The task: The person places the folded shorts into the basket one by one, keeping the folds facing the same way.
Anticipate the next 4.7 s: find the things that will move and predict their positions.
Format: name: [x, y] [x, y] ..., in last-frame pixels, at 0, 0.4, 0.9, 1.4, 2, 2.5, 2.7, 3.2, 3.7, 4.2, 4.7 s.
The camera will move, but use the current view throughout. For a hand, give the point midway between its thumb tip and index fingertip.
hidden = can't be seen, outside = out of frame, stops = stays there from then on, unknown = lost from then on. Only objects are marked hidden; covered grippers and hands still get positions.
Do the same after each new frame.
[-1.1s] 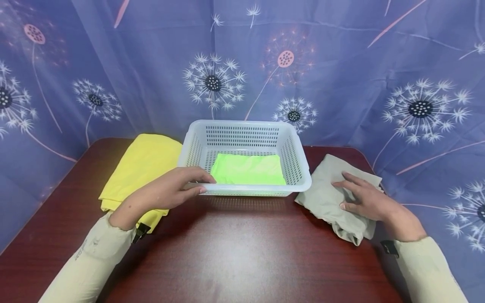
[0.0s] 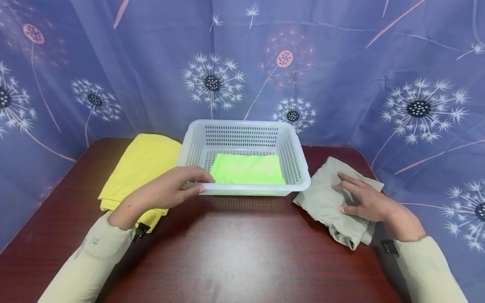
folded grey shorts: [340, 199] [341, 201] [340, 204] [341, 207] [341, 211] [340, 213] [340, 214] [339, 216] [337, 219] [336, 222] [334, 226]
right hand: [338, 201] [339, 202] [339, 205] [338, 207] [339, 211] [339, 214] [339, 214] [339, 216] [338, 218] [337, 220] [337, 224]

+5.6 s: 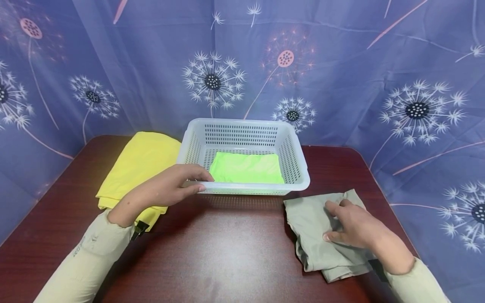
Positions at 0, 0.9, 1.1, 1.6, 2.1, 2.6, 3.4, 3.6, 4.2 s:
folded grey shorts: [328, 231] [324, 234] [321, 235] [317, 238] [312, 238] [308, 239] [302, 241] [300, 241] [295, 242]
right hand: [329, 228] [325, 231] [323, 231] [317, 233] [312, 234] [308, 234] [302, 235] [300, 236] [295, 236]

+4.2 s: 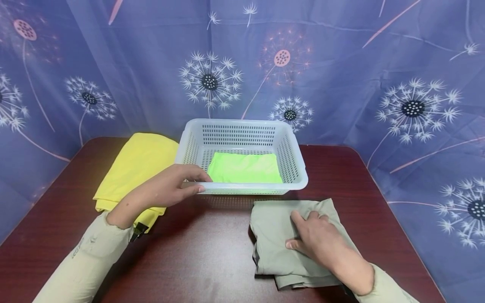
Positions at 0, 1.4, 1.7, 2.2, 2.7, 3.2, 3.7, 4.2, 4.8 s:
folded grey shorts: [294, 241] [279, 241] [275, 242] [270, 242] [265, 242] [260, 242] [256, 242] [253, 242] [244, 242]
right hand: [294, 235] [280, 235] [277, 236] [271, 236] [267, 237] [261, 236] [257, 236] [253, 237] [244, 237]

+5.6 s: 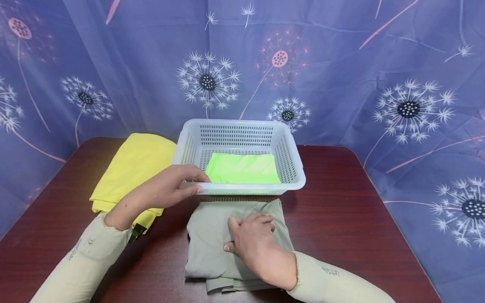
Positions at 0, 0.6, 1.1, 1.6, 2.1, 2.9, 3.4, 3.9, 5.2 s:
left hand: [207, 188] [207, 188] [207, 188] [207, 188] [207, 187] [204, 195] [202, 213] [199, 223] [200, 219]
right hand: [236, 236] [234, 235] [235, 234] [238, 236] [247, 237] [270, 226] [282, 228] [288, 226] [286, 221]

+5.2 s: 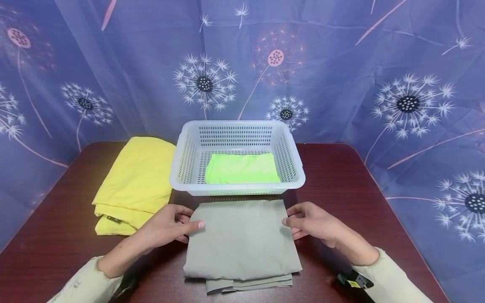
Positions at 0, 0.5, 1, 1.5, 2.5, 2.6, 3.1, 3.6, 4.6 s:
folded grey shorts: [241, 242] [241, 242] [242, 244] [242, 245] [243, 246] [243, 246] [241, 244] [241, 239] [242, 218]
left hand: [200, 220] [205, 224] [208, 228] [206, 234] [210, 230] [209, 227] [208, 225] [206, 215] [205, 195]
right hand: [286, 220] [284, 222] [279, 221] [275, 220] [276, 227] [276, 226] [277, 222] [279, 218] [283, 196]

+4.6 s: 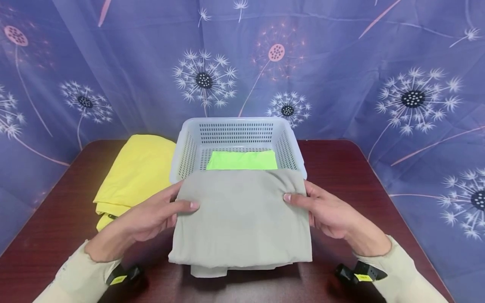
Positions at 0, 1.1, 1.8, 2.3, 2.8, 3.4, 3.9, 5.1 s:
folded grey shorts: [242, 217] [247, 186] [247, 169] [246, 156] [246, 143] [247, 137] [244, 139] [243, 146]
left hand: [205, 194] [206, 170] [204, 158] [202, 148] [205, 135] [207, 126] [209, 126] [213, 138]
right hand: [284, 195] [291, 166] [290, 154] [288, 143] [288, 135] [284, 132] [279, 132] [273, 139]

